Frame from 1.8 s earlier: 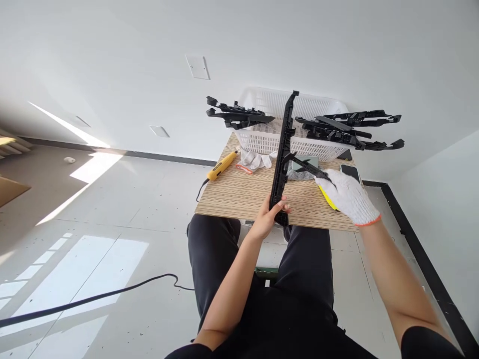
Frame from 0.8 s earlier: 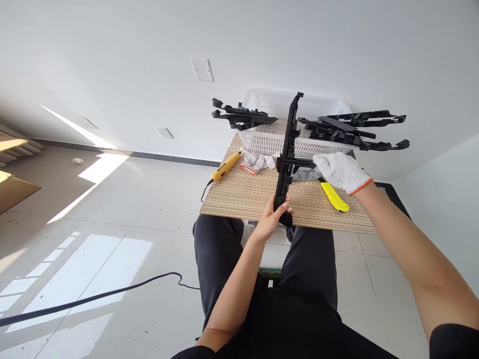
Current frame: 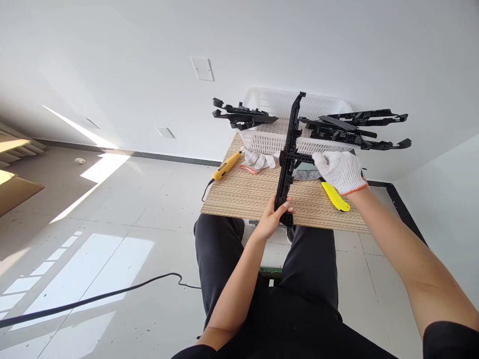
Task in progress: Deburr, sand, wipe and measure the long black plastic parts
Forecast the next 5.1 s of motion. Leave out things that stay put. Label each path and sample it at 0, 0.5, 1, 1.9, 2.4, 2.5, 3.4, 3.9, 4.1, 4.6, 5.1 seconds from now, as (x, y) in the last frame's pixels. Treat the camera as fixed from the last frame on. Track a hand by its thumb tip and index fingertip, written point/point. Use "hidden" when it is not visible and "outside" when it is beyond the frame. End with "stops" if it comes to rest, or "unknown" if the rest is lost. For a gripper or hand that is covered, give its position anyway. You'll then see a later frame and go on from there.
black caliper: (306, 159) (309, 158) (308, 158) (306, 161) (303, 178) (301, 185) (301, 188) (303, 182) (306, 190) (300, 196) (300, 197)
left hand: (290, 201)/(289, 198) (290, 202)/(289, 197) (289, 202)/(289, 197) (289, 202)/(289, 197) (288, 199)/(287, 193) (289, 200)/(286, 193) (291, 200)/(290, 196) (293, 213)/(288, 201) (291, 207)/(283, 195) (291, 204)/(283, 194) (291, 203)/(281, 191)
right hand: (317, 153)/(322, 167) (324, 158)/(323, 163) (322, 158)/(322, 160) (316, 157)/(321, 161) (320, 174)/(315, 168) (316, 181)/(312, 178) (305, 185)/(315, 182) (319, 182)/(312, 178) (324, 190)/(316, 180) (311, 190)/(312, 183) (305, 191)/(314, 185)

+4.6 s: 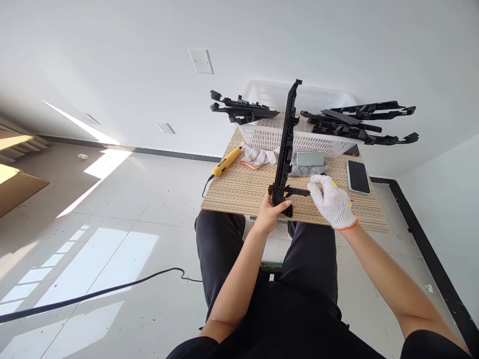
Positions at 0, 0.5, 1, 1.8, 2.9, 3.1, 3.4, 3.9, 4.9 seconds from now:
long black plastic part: (286, 147) (286, 146) (287, 146) (287, 148) (288, 148) (288, 148) (288, 148) (287, 151) (277, 167)
black caliper: (300, 192) (300, 193) (311, 172) (305, 151) (307, 148) (310, 140) (309, 140) (308, 146) (299, 145)
left hand: (291, 200)/(283, 190) (291, 200)/(281, 187) (290, 200)/(280, 186) (290, 201)/(280, 186) (290, 202)/(281, 186) (290, 200)/(284, 188) (287, 197)/(284, 187) (283, 194)/(283, 186) (277, 190)/(286, 201)
right hand: (312, 186)/(313, 179) (306, 187)/(315, 182) (326, 166)/(330, 186) (319, 144)/(319, 150) (315, 142)/(324, 148) (324, 134)/(328, 137) (322, 132)/(324, 128) (315, 135)/(329, 132) (310, 140)/(318, 155)

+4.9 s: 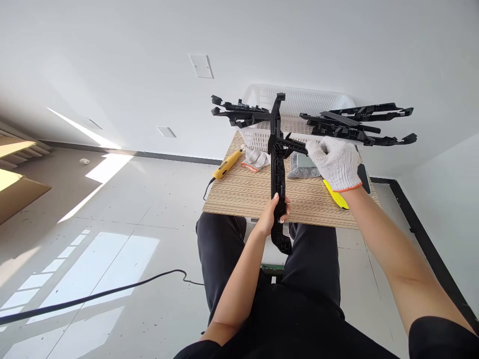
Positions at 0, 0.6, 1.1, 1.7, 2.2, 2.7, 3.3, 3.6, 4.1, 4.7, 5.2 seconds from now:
long black plastic part: (278, 170) (286, 165) (285, 166) (286, 165) (287, 164) (276, 167) (278, 163) (298, 152) (287, 138) (276, 135) (279, 135)
black caliper: (299, 148) (312, 135) (312, 136) (315, 140) (327, 122) (337, 168) (281, 184) stops
yellow utility knife: (335, 194) (335, 194) (335, 194) (335, 194) (335, 194) (335, 194) (335, 194) (335, 194) (335, 194) (341, 195) (310, 206)
left hand: (278, 192)/(288, 203) (277, 196)/(290, 208) (277, 196)/(291, 208) (278, 196)/(290, 209) (278, 196)/(290, 208) (278, 195)/(286, 206) (294, 190)/(292, 197) (301, 173)/(302, 172) (292, 194)/(291, 188) (287, 192)/(280, 189) (268, 181)/(279, 181)
right hand: (310, 142)/(318, 157) (339, 126)/(329, 117) (331, 127)/(336, 114) (329, 130)/(342, 120) (354, 123)/(351, 121) (351, 174)/(347, 169) (298, 204)/(294, 191) (287, 219)/(292, 196) (311, 202)/(315, 184) (344, 200)/(340, 196) (309, 211)/(310, 204)

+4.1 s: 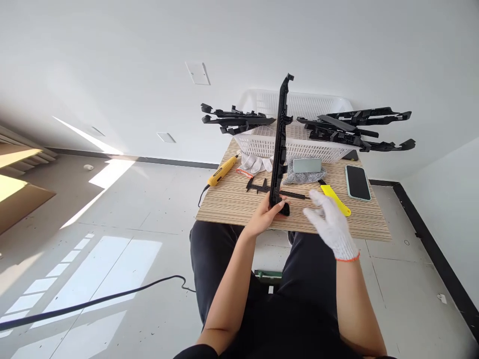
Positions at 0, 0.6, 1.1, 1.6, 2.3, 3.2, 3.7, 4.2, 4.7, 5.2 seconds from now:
long black plastic part: (280, 145) (269, 141) (272, 141) (271, 140) (273, 141) stops
yellow utility knife: (335, 199) (337, 202) (305, 213) stops
left hand: (285, 202)/(285, 195) (280, 201)/(274, 196) (261, 189)/(274, 188) (260, 188)/(274, 188) (264, 189)/(274, 190) (267, 194)/(273, 190) stops
right hand: (306, 210)/(310, 191) (341, 208)/(337, 203) (305, 219)/(306, 211) stops

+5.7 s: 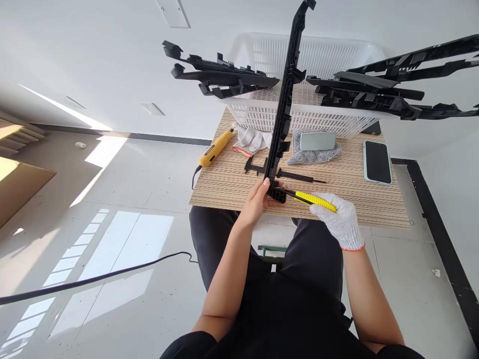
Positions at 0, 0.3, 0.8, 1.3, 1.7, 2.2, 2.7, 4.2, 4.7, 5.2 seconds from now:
yellow utility knife: (311, 198) (316, 193) (319, 193) (319, 199) (316, 199) (314, 203) (314, 202) hidden (310, 200) (316, 194)
left hand: (270, 178)/(279, 170) (267, 176)/(279, 170) (268, 175)/(281, 172) (263, 174)/(275, 173) (264, 178)/(275, 178) (266, 178)/(276, 179) (270, 181)/(277, 179) stops

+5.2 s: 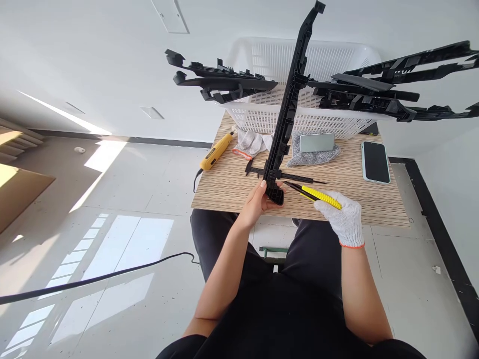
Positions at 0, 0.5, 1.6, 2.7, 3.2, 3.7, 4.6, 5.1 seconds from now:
long black plastic part: (288, 108) (288, 109) (287, 108) (283, 115) (283, 116) (282, 130) (292, 142) (291, 132)
left hand: (267, 180)/(280, 182) (268, 181)/(279, 181) (270, 183)/(279, 182) (268, 179)/(276, 179) (269, 182)/(276, 181) (270, 193)/(280, 187) (274, 185)/(286, 192) (280, 202)/(287, 199)

